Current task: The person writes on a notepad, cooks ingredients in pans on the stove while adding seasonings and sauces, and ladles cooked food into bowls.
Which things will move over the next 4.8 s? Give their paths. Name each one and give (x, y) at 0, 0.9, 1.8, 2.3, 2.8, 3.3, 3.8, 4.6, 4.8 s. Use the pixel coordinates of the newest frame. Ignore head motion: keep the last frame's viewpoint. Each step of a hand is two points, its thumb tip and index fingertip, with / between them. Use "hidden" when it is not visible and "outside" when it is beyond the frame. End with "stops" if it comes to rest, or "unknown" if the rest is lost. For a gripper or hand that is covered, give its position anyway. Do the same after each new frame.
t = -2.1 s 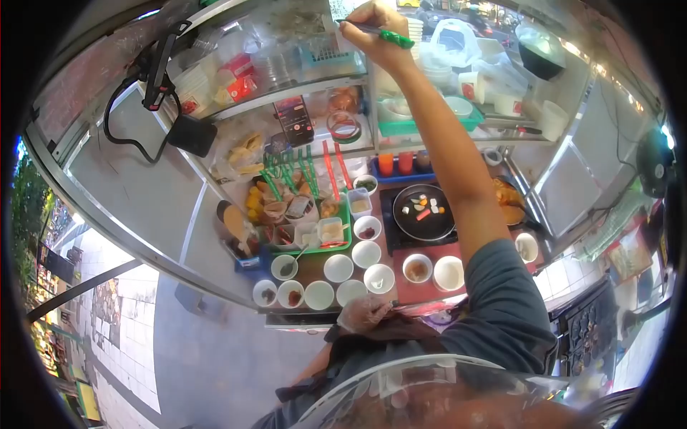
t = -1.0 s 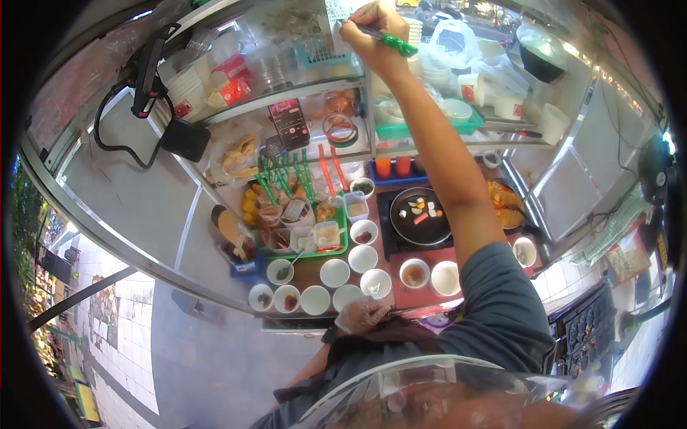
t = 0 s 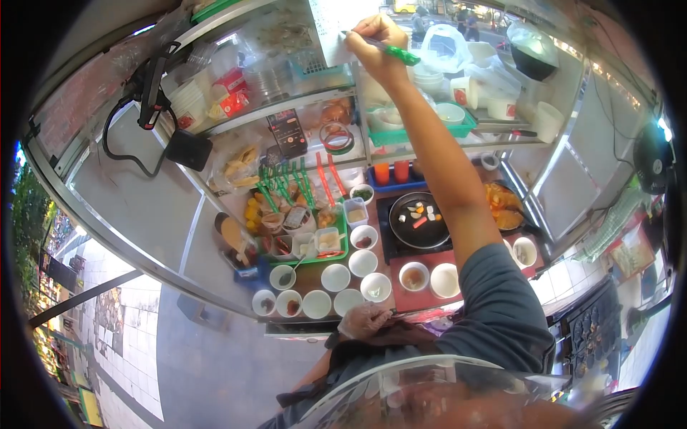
green pen: (389, 50) (339, 147) hidden hidden hidden hidden hidden hidden hidden
black ladle: hidden (513, 215) (533, 210) (531, 195) (520, 202) (526, 203) (529, 189) (532, 204) (537, 198)
left hand: (388, 314)/(387, 314) (383, 320)/(383, 320) (449, 264)/(449, 257) (524, 247)/(521, 240) (395, 94)/(384, 93) (381, 98)/(367, 102) (419, 71)/(404, 63) (484, 179)/(482, 186) (481, 182)/(478, 187)
right hand: (349, 34)/(363, 36) (347, 179)/(355, 172) (526, 222)/(526, 213) (536, 203)/(531, 198) (518, 202)/(517, 199) (522, 201)/(518, 198) (532, 196)/(531, 194) (539, 212)/(536, 208) (545, 212)/(542, 207)

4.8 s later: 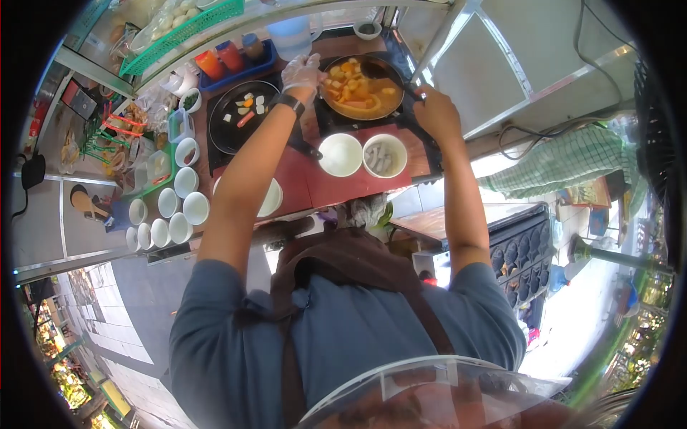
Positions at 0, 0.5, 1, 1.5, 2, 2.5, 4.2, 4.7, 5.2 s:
black ladle: (399, 83) (386, 67) (382, 70) (408, 86) (403, 103) stops
small metal spoon: hidden hidden hidden hidden (296, 158) (264, 257) hidden hidden hidden
left hand: (316, 59)/(317, 65) (337, 50)/(337, 53) (346, 56)/(342, 57) (326, 52)/(334, 60) (299, 111)/(309, 122) (270, 214)/(283, 228) unknown
right hand: (422, 104)/(420, 95) (427, 107)/(425, 91) (426, 111)/(424, 95) (433, 119)/(432, 104) (417, 134)/(420, 119) outside unknown

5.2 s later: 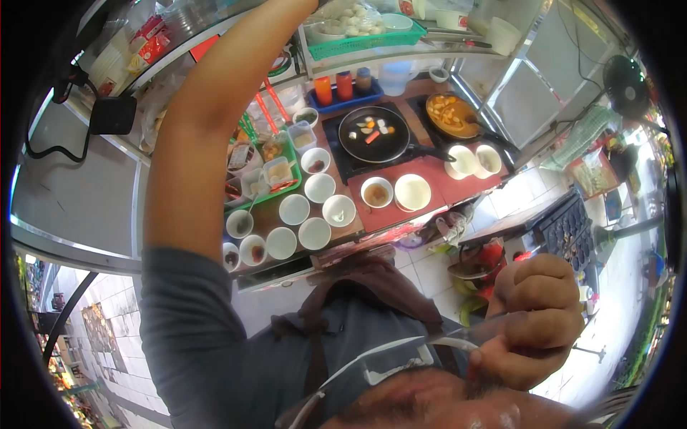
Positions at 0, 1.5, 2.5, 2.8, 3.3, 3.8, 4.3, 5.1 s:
black ladle: (483, 125) (483, 125) (464, 109) (464, 98) (479, 106) (471, 108) (459, 101) (482, 118)
left hand: outside (355, 263)/(358, 255) (412, 254)/(411, 254) (397, 260)/(397, 261) (384, 280)/(385, 281) (380, 280)/(381, 280) (381, 280)/(382, 285) (379, 286)/(381, 287)
right hand: (459, 346)/(475, 361) (362, 364)/(380, 383) (491, 117)/(484, 111) (478, 101)/(477, 99) (495, 109)/(493, 107) (492, 112)/(489, 108) (477, 99)/(472, 97) (502, 123)/(498, 120)

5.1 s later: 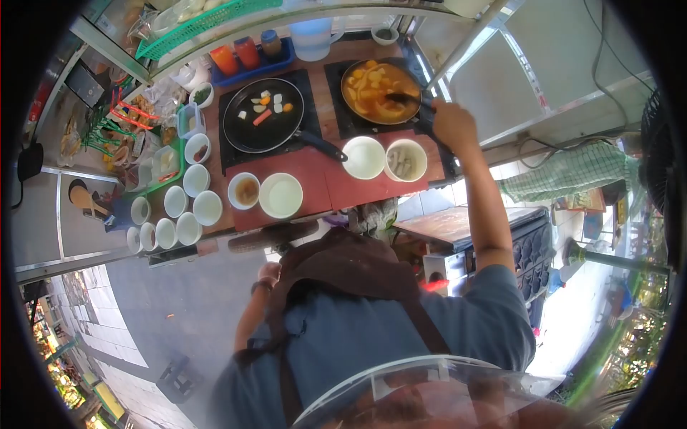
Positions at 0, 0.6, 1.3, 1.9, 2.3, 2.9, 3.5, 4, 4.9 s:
black ladle: (416, 101) (391, 85) (417, 111) stops
black smartphone: (86, 84) (86, 84) (86, 84) (86, 84) (86, 84) (79, 91) (86, 75) (77, 96) (77, 96)
left hand: (277, 271)/(279, 272) (276, 269)/(278, 269) (278, 266)/(280, 266) (273, 265)/(274, 266) (257, 277)/(259, 276) (215, 291)/(217, 292) (217, 290)/(220, 290) (215, 282)/(217, 282) (218, 284)/(219, 283)
right hand: (440, 114)/(436, 108) (408, 88)/(403, 79) (443, 142)/(446, 127) (373, 193)/(378, 180) (371, 224)/(378, 218) (76, 132)/(77, 82) (82, 99)/(87, 62) unknown

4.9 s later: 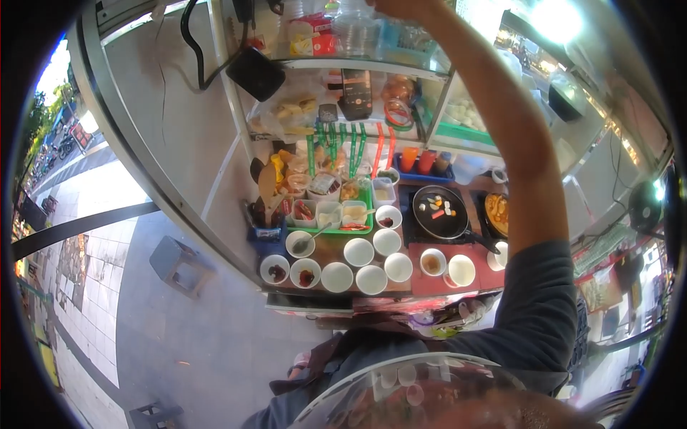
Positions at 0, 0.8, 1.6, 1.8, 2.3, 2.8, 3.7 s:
right hand: (379, 10)/(376, 3) (374, 83)/(380, 73) (340, 101)/(374, 74) (338, 103)/(374, 76) (386, 72)/(389, 63) unknown

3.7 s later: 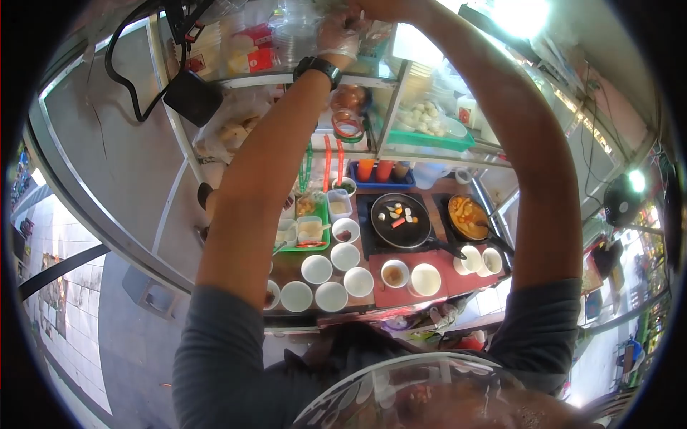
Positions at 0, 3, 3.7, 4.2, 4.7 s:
black ladle: (489, 230) (489, 230) (489, 230) (494, 216) (486, 209)
left hand: (354, 11)/(358, 20) (370, 34)/(358, 14) (319, 49)/(306, 28) (481, 267)/(484, 259) (500, 279)/(498, 260)
right hand: (363, 17)/(357, 13) (362, 48)/(355, 34) (494, 257)/(492, 249) (511, 229)/(508, 224) (499, 217)/(499, 213)

